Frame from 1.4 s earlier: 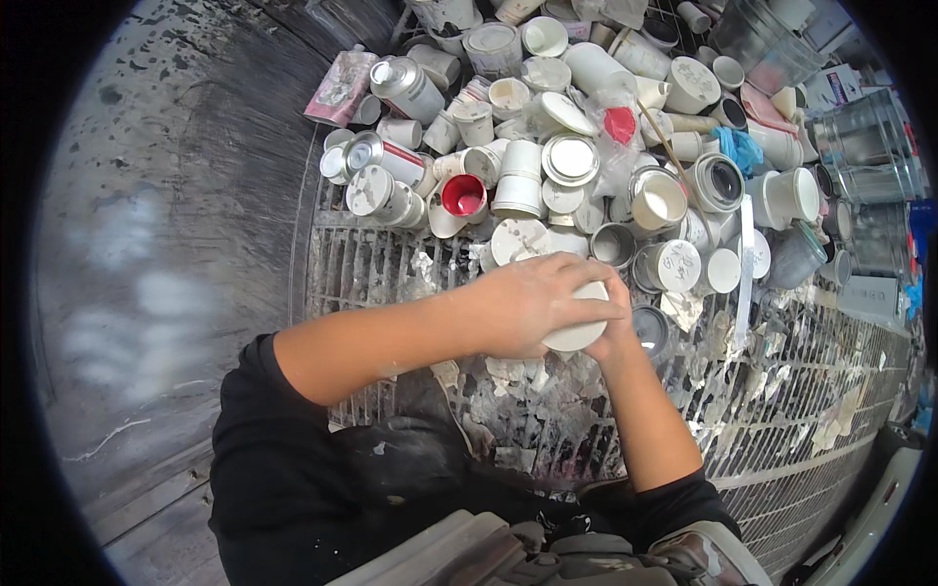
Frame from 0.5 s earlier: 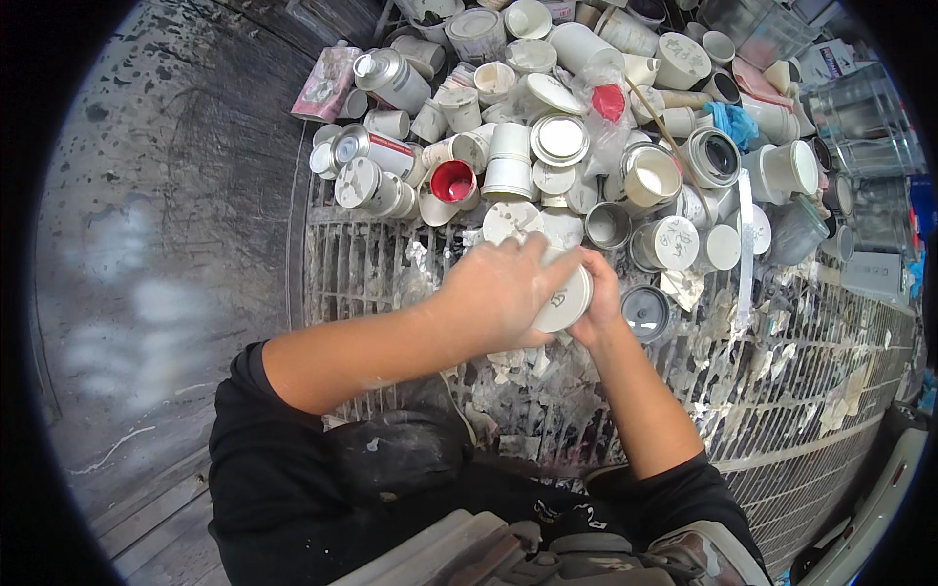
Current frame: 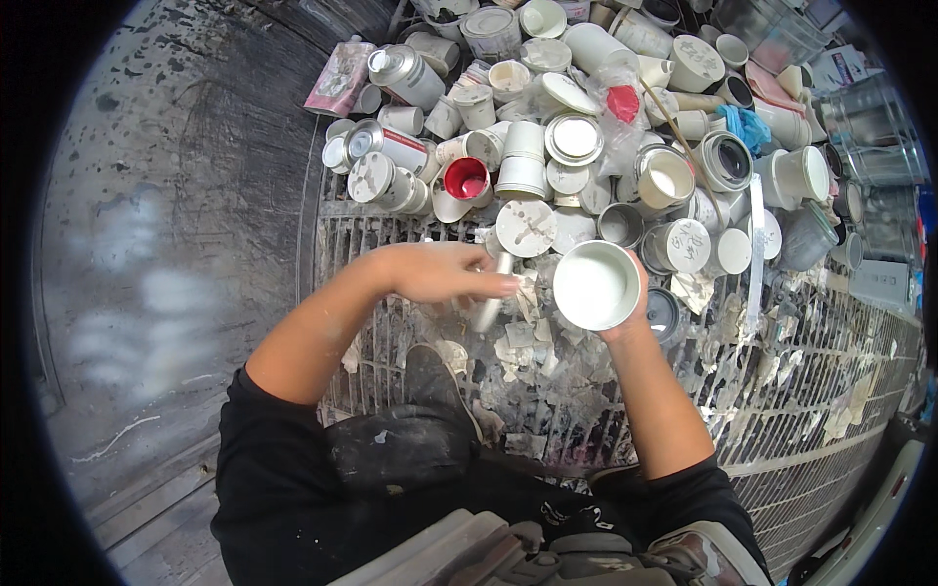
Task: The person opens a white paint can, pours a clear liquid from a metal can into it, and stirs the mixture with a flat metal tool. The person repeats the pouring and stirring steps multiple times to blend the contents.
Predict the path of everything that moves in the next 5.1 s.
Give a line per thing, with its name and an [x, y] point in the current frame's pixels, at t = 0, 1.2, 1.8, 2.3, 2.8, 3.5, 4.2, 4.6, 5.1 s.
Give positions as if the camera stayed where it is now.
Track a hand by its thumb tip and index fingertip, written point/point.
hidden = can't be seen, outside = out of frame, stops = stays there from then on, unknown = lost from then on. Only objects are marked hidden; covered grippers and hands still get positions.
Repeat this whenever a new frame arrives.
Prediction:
white plastic paint tub: [596, 287] [574, 318] [720, 292] [687, 286] [659, 252] [664, 265] [742, 352] [763, 382] [779, 390]
white round tub lid: [494, 292] [486, 269] hidden hidden hidden hidden hidden hidden hidden
spray gun with gray-green cup: [806, 240] [806, 240] [790, 239] [787, 237] [905, 402] hidden [736, 391] [744, 405] [750, 391]
left hand: [511, 288]/[477, 286] [571, 372]/[600, 273] [703, 344]/[750, 243] [679, 340]/[705, 235] [659, 309]/[674, 204] [657, 312]/[687, 221] [710, 363]/[790, 304] [730, 363]/[801, 376] [751, 389]/[794, 431]
right hand: [620, 248]/[590, 243] [667, 392]/[673, 389] [757, 303]/[759, 301] [744, 300]/[758, 298] [805, 432]/[795, 408] [837, 496]/[798, 457] [684, 413]/[700, 388] [684, 407]/[703, 379] [683, 398]/[698, 367]

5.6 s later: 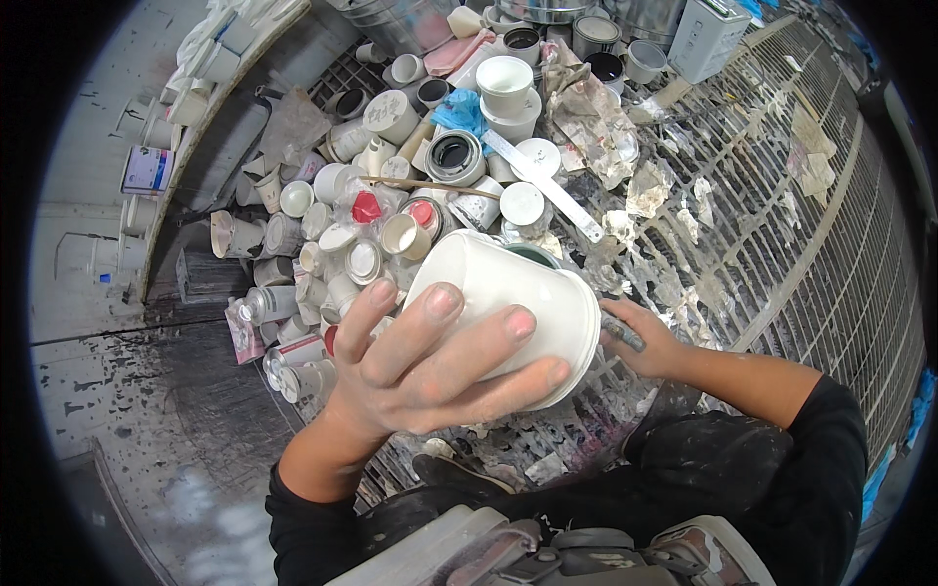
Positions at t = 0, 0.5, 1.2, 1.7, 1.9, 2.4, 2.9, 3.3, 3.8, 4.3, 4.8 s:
white plastic paint tub: [506, 318] [502, 318] [491, 316] [489, 325] [490, 324] [479, 308] [463, 310] [452, 317] [479, 362] [365, 420] [348, 421]
spray gun with gray-green cup: [594, 305] [604, 317] [613, 324] [617, 326] [618, 327] [577, 307] [572, 301] [583, 287] [643, 273] [680, 255] [646, 287]
left hand: [523, 354]/[563, 359] [518, 358]/[566, 368] [509, 342]/[553, 358] [509, 360]/[560, 388] [510, 362]/[563, 386] [475, 330]/[509, 290] [478, 376]/[460, 259] [460, 380]/[460, 273] [495, 396]/[481, 326] [398, 421]/[349, 413] [389, 421]/[340, 426]
right hand: [596, 341]/[595, 304] [596, 342]/[595, 305] [598, 340]/[597, 304] [599, 340]/[596, 305] [598, 340]/[595, 306] [601, 338]/[597, 304] [604, 342]/[603, 308] [615, 340]/[609, 310] [653, 332]/[648, 323] [678, 317]/[670, 320] [651, 342]/[643, 335]

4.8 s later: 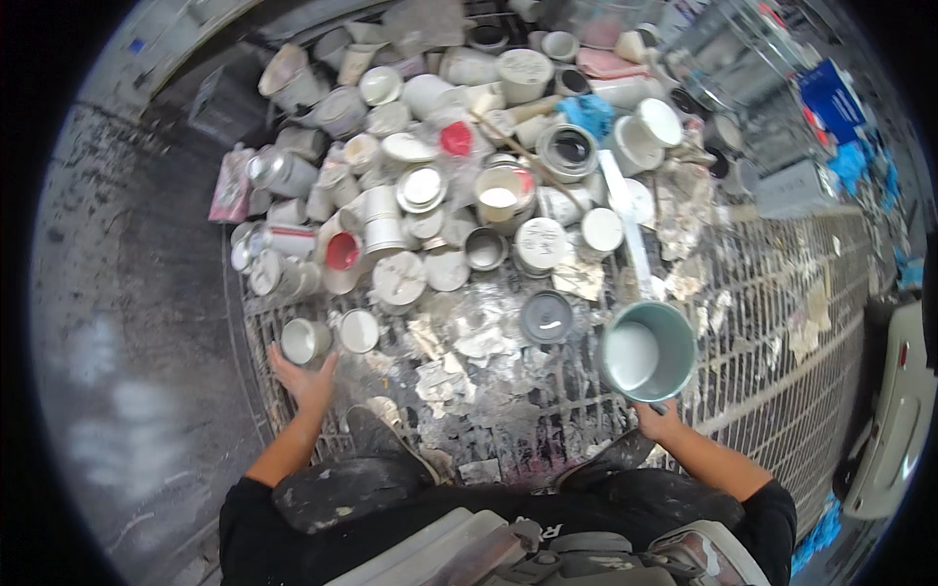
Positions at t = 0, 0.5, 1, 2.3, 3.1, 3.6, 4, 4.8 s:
spray gun with gray-green cup: [648, 352] [498, 276] [505, 296] [562, 307] [489, 341] [481, 366] [452, 401] [404, 347]
flat metal stirring stick: [629, 223] [629, 223] [636, 210] [574, 177] [393, 243] [382, 287] [308, 346] [316, 214]
blue rectangular metal can: [831, 100] [831, 100] [831, 100] [831, 100] [821, 96] [820, 99] [822, 100] [714, 338]
left hand: [337, 356]/[284, 339] [565, 356]/[544, 301] [544, 357]/[524, 287] [568, 362]/[552, 257] [552, 372]/[514, 334] [552, 392]/[493, 354] [533, 424]/[484, 388] [453, 391]/[439, 320]
right hand: [630, 399]/[625, 390] [548, 377]/[549, 317] [662, 250]/[661, 253] [714, 201]/[716, 194] [828, 113]/[845, 92] [831, 128]/[844, 80] [836, 128]/[848, 96] [727, 367]/[755, 300]

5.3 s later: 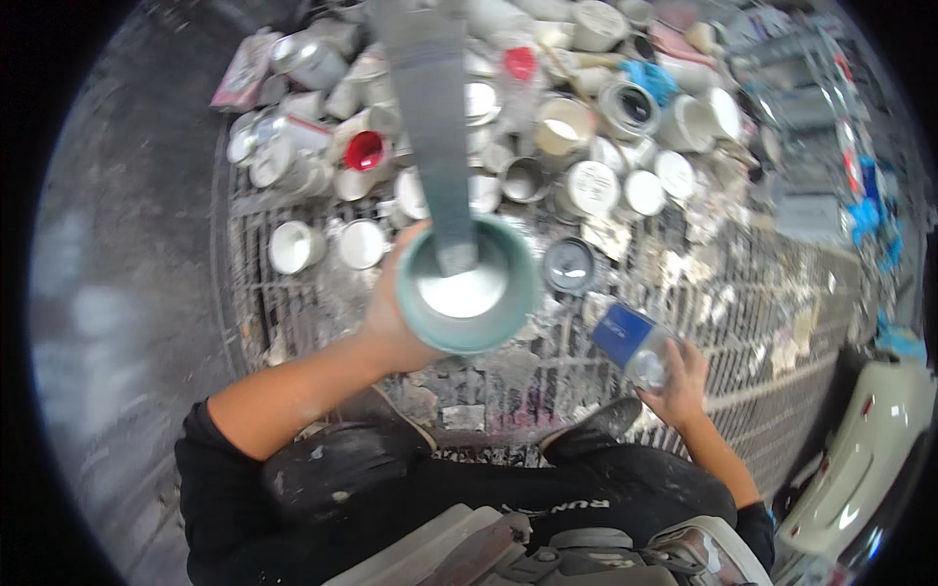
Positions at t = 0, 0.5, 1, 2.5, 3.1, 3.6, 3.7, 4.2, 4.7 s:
spray gun with gray-green cup: [467, 283] [489, 250] [480, 261] [444, 258] stops
flat metal stirring stick: [437, 125] [488, 102] [485, 107] [459, 70] [453, 76] [455, 67] [447, 76] stops
blue rectangular metal can: [635, 344] [642, 344] [687, 326] [622, 260] [615, 262] [617, 261] [610, 262] [602, 277] [603, 270]
left hand: [484, 337]/[460, 229] [497, 328]/[452, 172] [485, 346]/[443, 166] [451, 338]/[403, 176] [455, 335]/[413, 180] stops
right hand: [644, 393]/[668, 339] [656, 388]/[666, 330] [719, 396]/[719, 295] [743, 395]/[629, 232] [744, 385]/[649, 228] [746, 386]/[649, 231] [742, 385]/[646, 229] [712, 388]/[633, 245] [723, 380]/[641, 241]

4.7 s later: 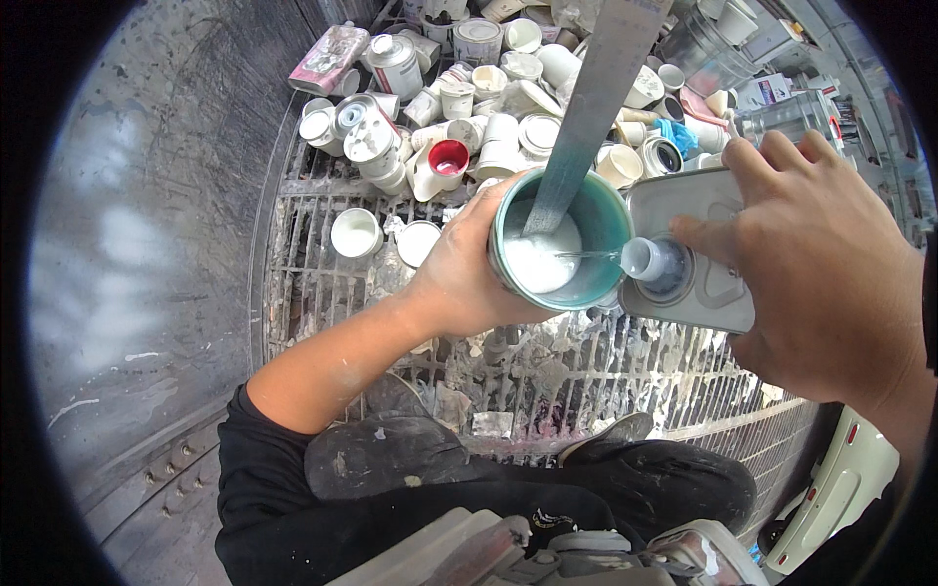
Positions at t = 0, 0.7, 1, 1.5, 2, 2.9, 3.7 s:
spray gun with gray-green cup: [561, 240] [560, 239] [560, 238] [562, 240] [527, 250] [455, 235] [378, 242]
flat metal stirring stick: [592, 105] [591, 106] [590, 106] [594, 106] [536, 104] [394, 76] [250, 24]
blue rectangular metal can: [689, 251] [687, 248] [687, 248] [686, 254] [689, 308] [699, 330] [699, 330]
right hand: [764, 313]/[718, 227] [753, 314]/[707, 224] [754, 313]/[709, 225] [752, 315]/[701, 229] [709, 358]/[715, 284] [795, 268]/[809, 270] [793, 275]/[811, 314]

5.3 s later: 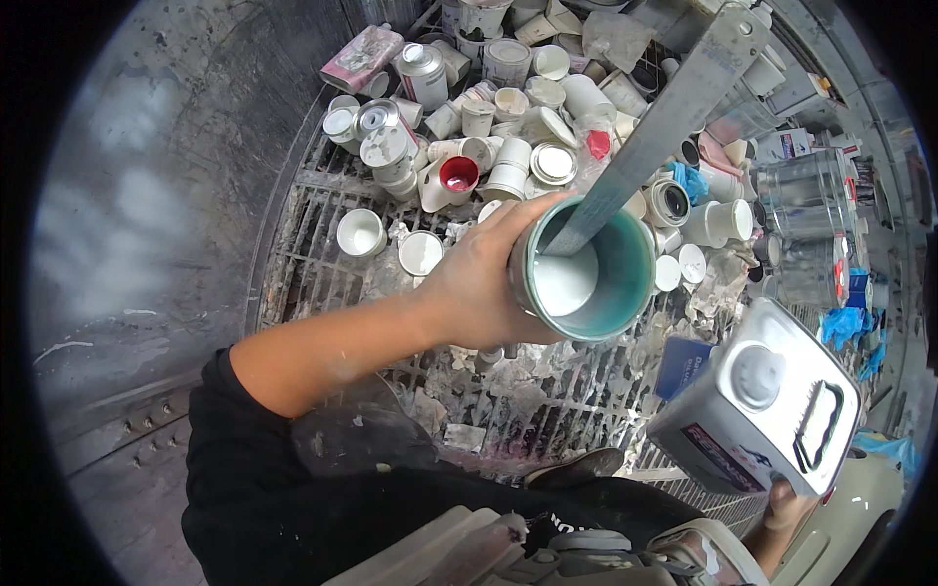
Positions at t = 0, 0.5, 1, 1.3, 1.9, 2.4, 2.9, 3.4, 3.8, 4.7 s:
spray gun with gray-green cup: [583, 270] [560, 295] [559, 300] [561, 302] [553, 307] [554, 331] [577, 358] [577, 360] stops
flat metal stirring stick: [657, 132] [637, 155] [635, 168] [640, 172] [608, 179] [619, 234] [656, 301] [651, 407] [645, 395] [664, 395]
silver rectangular can with green handle: [758, 406] [698, 376] [692, 381] [696, 379] [690, 376] [680, 373] [670, 359] stops
left hand: [559, 334]/[572, 194] [533, 359]/[550, 224] [534, 361]/[551, 230] [539, 360]/[556, 231] [532, 362]/[546, 247] [536, 375]/[562, 278] [550, 393]/[585, 305] stops
right hand: [771, 487]/[813, 436] [719, 465]/[816, 309] [719, 466]/[813, 305] [719, 465]/[812, 304] [700, 416]/[756, 364] [677, 410]/[728, 407] [680, 407]/[712, 345] [625, 403]/[622, 385] [608, 384]/[601, 356] [625, 372]/[621, 356]

